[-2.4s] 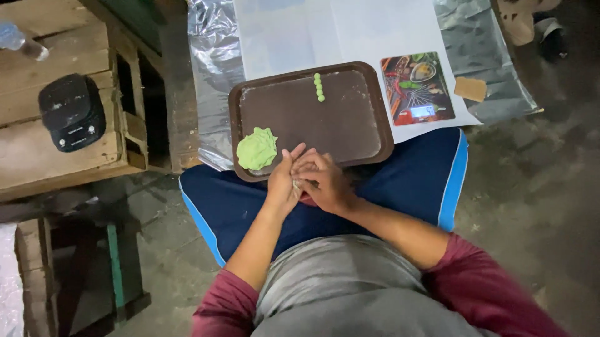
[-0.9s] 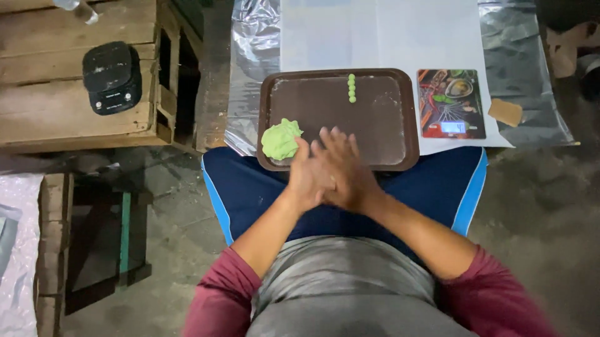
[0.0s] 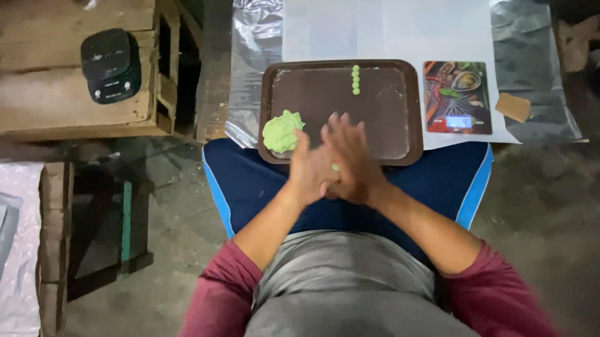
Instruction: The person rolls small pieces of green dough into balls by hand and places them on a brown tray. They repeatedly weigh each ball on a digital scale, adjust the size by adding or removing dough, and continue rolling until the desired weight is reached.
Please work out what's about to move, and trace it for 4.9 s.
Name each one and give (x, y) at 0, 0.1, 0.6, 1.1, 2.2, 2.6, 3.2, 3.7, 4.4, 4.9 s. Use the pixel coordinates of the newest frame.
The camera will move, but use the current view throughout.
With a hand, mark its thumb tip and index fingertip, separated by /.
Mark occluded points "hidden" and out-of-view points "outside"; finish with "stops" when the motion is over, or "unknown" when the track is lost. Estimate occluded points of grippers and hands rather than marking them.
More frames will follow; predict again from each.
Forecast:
left hand: (287, 129)/(341, 120) (293, 130)/(348, 120) (327, 139)/(364, 135) (325, 151)/(326, 130) (292, 134)/(348, 130) (296, 133)/(346, 130) (303, 134)/(343, 127) (303, 133)/(353, 133) (298, 128)/(352, 127) (308, 139)/(364, 139)
right hand: (315, 202)/(318, 133) (308, 195)/(316, 123) (305, 213)/(303, 140) (303, 221)/(298, 154) (313, 220)/(307, 164) (309, 228)/(301, 169) (312, 206)/(312, 147) (313, 202)/(314, 139) (300, 236)/(286, 173) (298, 239)/(284, 177)

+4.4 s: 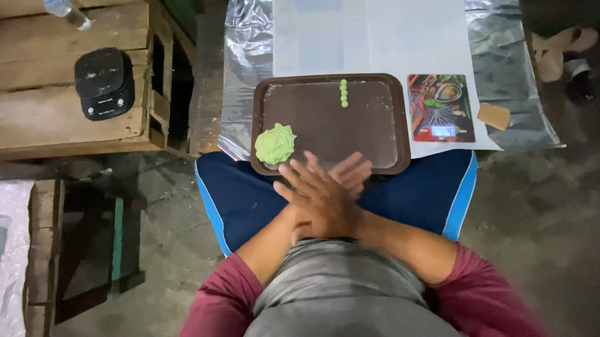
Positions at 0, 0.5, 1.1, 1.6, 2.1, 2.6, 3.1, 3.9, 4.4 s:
left hand: (289, 138)/(340, 135) (298, 148)/(352, 147) (287, 138)/(343, 138) (286, 231)/(283, 164) (286, 140)/(338, 131) (277, 139)/(329, 137) (290, 160)/(335, 147) (291, 141)/(356, 142) (256, 174)/(305, 132)
right hand: (293, 243)/(278, 181) (291, 246)/(276, 185) (303, 222)/(295, 166) (301, 216)/(296, 157) (304, 210)/(306, 142) (303, 208)/(304, 143) (301, 217)/(304, 145) (292, 257)/(279, 177) (288, 256)/(276, 179)

